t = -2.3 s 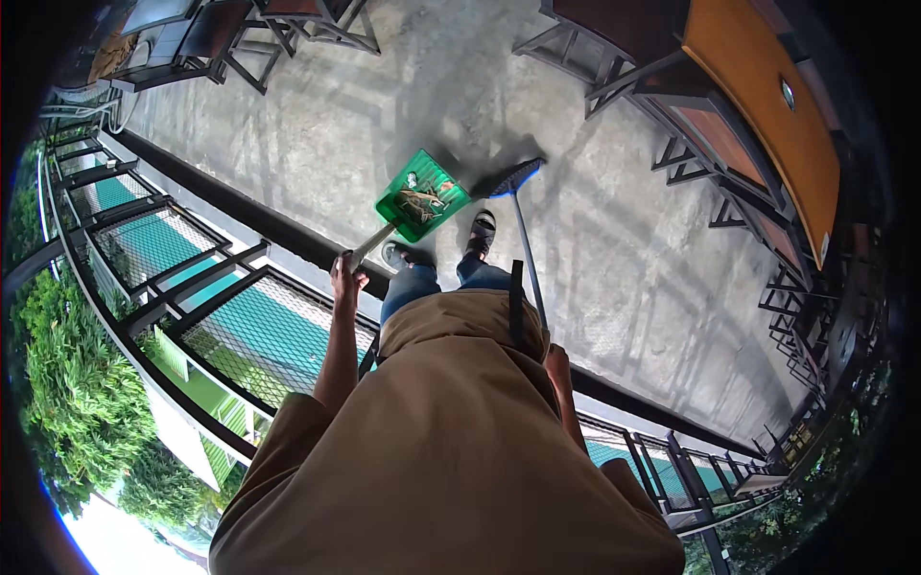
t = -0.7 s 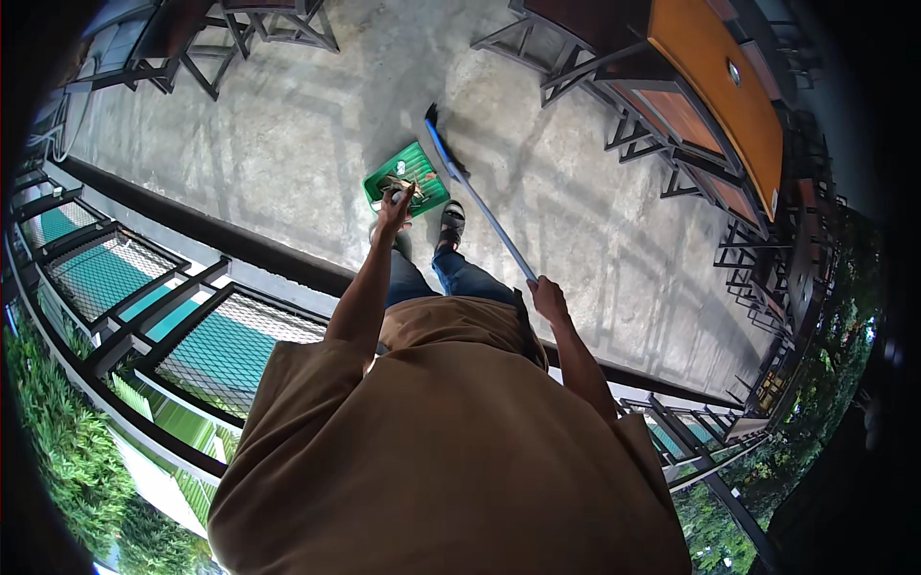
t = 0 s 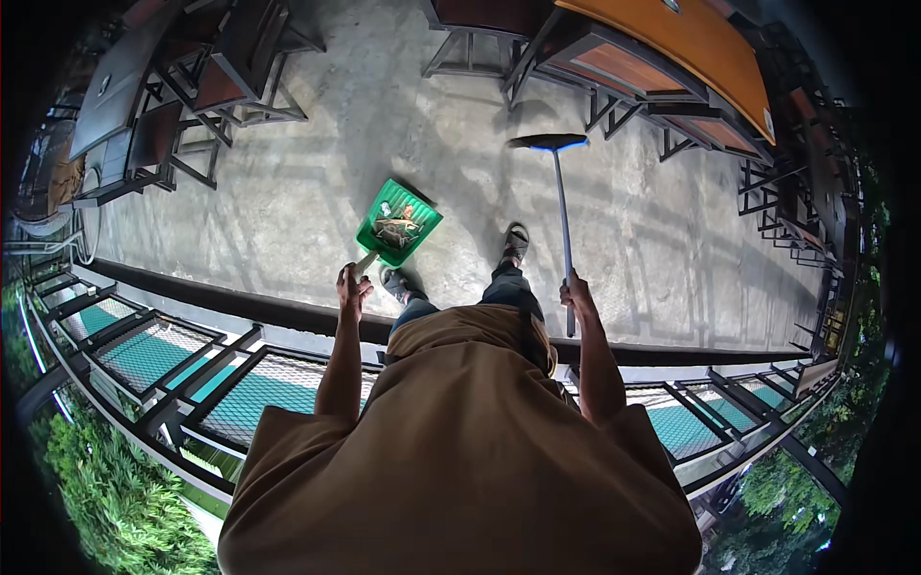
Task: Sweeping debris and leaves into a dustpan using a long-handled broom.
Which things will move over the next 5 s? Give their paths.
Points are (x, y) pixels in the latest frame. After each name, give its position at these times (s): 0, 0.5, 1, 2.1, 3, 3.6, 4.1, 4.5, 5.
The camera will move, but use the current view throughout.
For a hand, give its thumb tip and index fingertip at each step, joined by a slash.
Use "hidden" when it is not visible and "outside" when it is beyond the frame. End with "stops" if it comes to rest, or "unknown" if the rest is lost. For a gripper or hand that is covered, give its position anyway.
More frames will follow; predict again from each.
green long-handled dustpan: (396, 226) (445, 190) (459, 185) (430, 217) (445, 200) (458, 200) (452, 203) (452, 210) (503, 219)
blue broom with black bristles: (560, 187) (584, 146) (553, 223) (520, 183) (578, 199) (520, 210) (516, 217) (565, 208) (654, 247)
left hand: (349, 266)/(356, 264) (368, 286)/(376, 283) (381, 263)/(387, 258) (382, 316)/(385, 309) (435, 213)/(433, 216) (438, 201)/(435, 207) (437, 202)/(430, 205) (416, 228)/(418, 229) (447, 262)/(451, 260)
right hand: (572, 265)/(566, 282) (587, 196)/(585, 209) (568, 327)/(563, 336) (561, 266)/(564, 283) (616, 263)/(623, 272) (611, 297)/(619, 303) (580, 299)/(588, 307) (596, 311)/(592, 330) (640, 297)/(636, 313)

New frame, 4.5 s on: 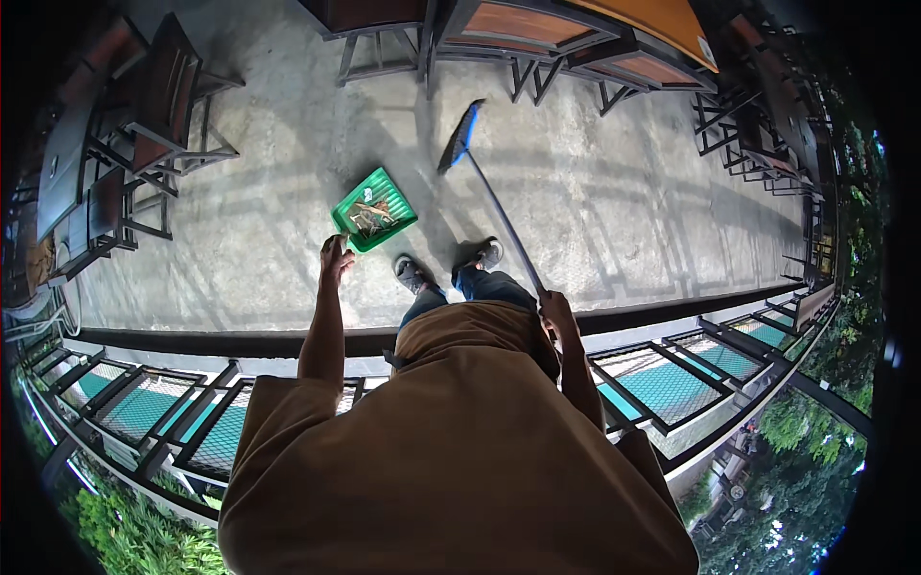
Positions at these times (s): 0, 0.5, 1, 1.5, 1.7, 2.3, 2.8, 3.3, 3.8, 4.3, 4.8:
green long-handled dustpan: (373, 211) (424, 210) (511, 165) (539, 157) (532, 157) (520, 152) (495, 170) (531, 157) (576, 152) (582, 154) (568, 154)
blue broom with black bristles: (486, 185) (598, 207) (616, 137) (600, 148) (595, 187) (604, 171) (588, 212) (621, 159) (613, 150) (617, 174) (600, 181)
left hand: (339, 237)/(344, 237) (372, 265)/(378, 262) (453, 250)/(452, 247) (479, 236)/(480, 234) (472, 234)/(472, 232) (446, 220)/(449, 217) (439, 234)/(441, 230) (476, 216)/(477, 214) (542, 209)/(537, 209) (539, 197)/(534, 197) (520, 198)/(517, 199)
right hand: (539, 287)/(540, 308) (591, 263)/(590, 281) (619, 184)/(613, 197) (599, 203)/(596, 217) (597, 263)/(594, 278) (602, 224)/(600, 239) (597, 296)/(597, 304) (629, 216)/(629, 232) (620, 203)/(621, 218) (625, 243)/(621, 260) (604, 246)/(605, 260)

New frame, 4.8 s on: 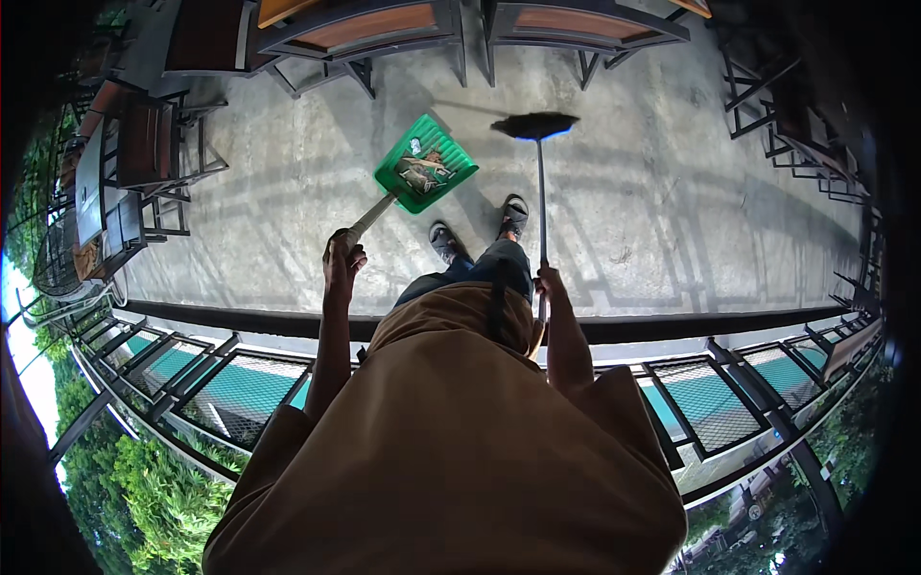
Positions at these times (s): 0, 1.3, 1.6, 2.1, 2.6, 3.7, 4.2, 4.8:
green long-handled dustpan: (423, 167) (466, 173) (469, 175) (537, 181) (630, 169) (711, 188) (684, 219) (656, 219)
blue broom with black bristles: (541, 175) (523, 190) (587, 210) (697, 240) (681, 241) (774, 238) (724, 261) (712, 274)
left hand: (338, 236)/(350, 233) (450, 174)/(445, 176) (424, 191)/(427, 193) (449, 217)/(455, 218) (548, 172)/(545, 174) (687, 214)/(677, 213) (642, 250)/(634, 246) (624, 227)/(619, 227)
right hand: (542, 256)/(539, 274) (582, 319)/(590, 329) (577, 335)/(565, 346) (670, 288)/(655, 295) (644, 291)/(633, 303) (760, 261)/(751, 269) (700, 322)/(695, 334) (707, 369)/(702, 375)

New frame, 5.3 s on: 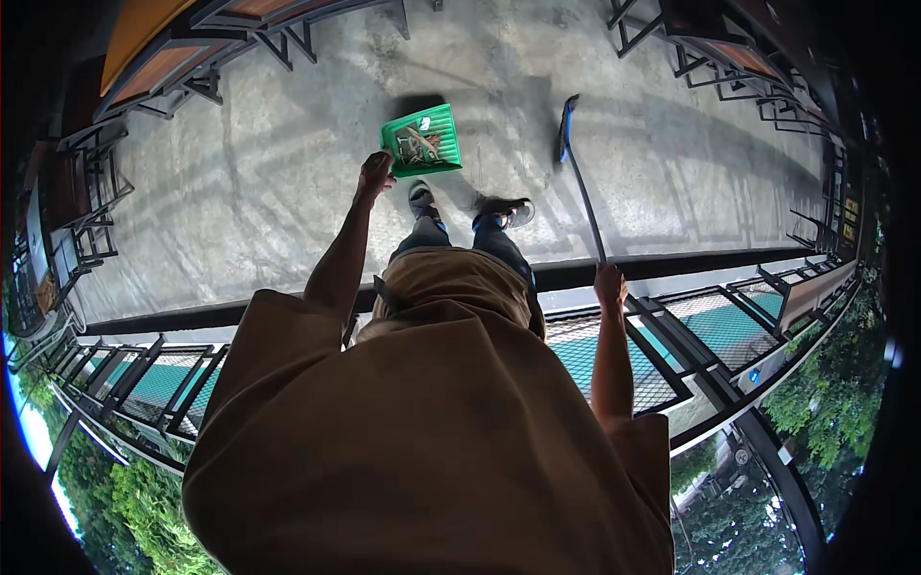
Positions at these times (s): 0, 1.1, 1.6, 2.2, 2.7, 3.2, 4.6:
green long-handled dustpan: (420, 142) (420, 145) (430, 148) (510, 139) (601, 109) (650, 96) (692, 133)
blue broom with black bristles: (578, 174) (518, 167) (537, 163) (644, 196) (677, 180) (711, 149) (716, 143)
left hand: (391, 156)/(392, 157) (406, 145)/(403, 147) (380, 166)/(380, 167) (429, 164)/(432, 170) (536, 112)/(532, 115) (600, 99)/(598, 104) (673, 171)/(668, 170)
right hand: (599, 263)/(604, 276) (546, 260)/(555, 270) (560, 280)/(556, 300) (616, 270)/(610, 285) (648, 250)/(643, 264) (707, 219)/(697, 230) (729, 211)/(730, 221)

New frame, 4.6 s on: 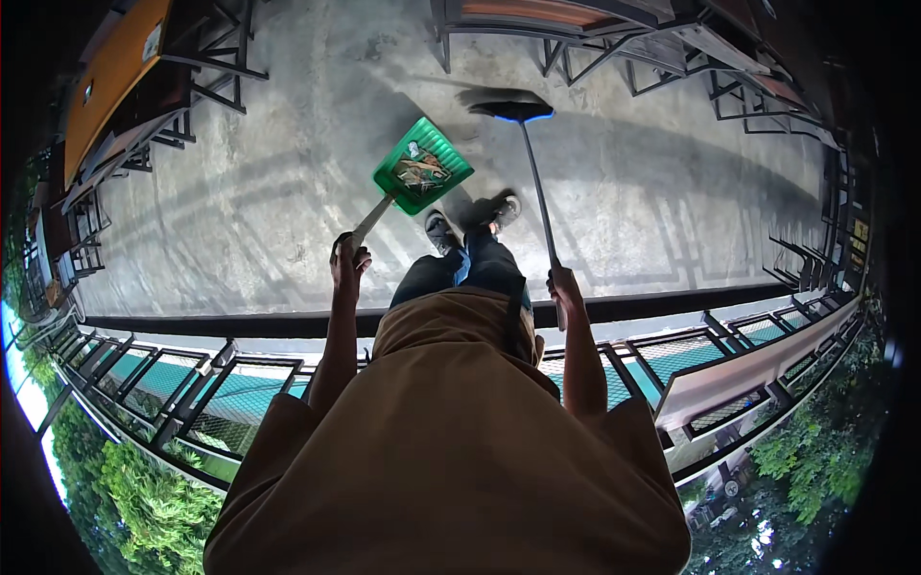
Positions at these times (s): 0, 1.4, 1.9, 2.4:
green long-handled dustpan: (420, 170) (430, 171) (433, 175) (460, 185)
blue broom with black bristles: (532, 162) (557, 187) (497, 191) (646, 208)
left hand: (346, 239)/(354, 235) (401, 172)/(398, 173) (392, 179)/(393, 183) (397, 214)/(399, 214)
right hand: (554, 263)/(552, 278) (575, 260)/(583, 269) (552, 322)/(554, 321) (627, 292)/(623, 305)

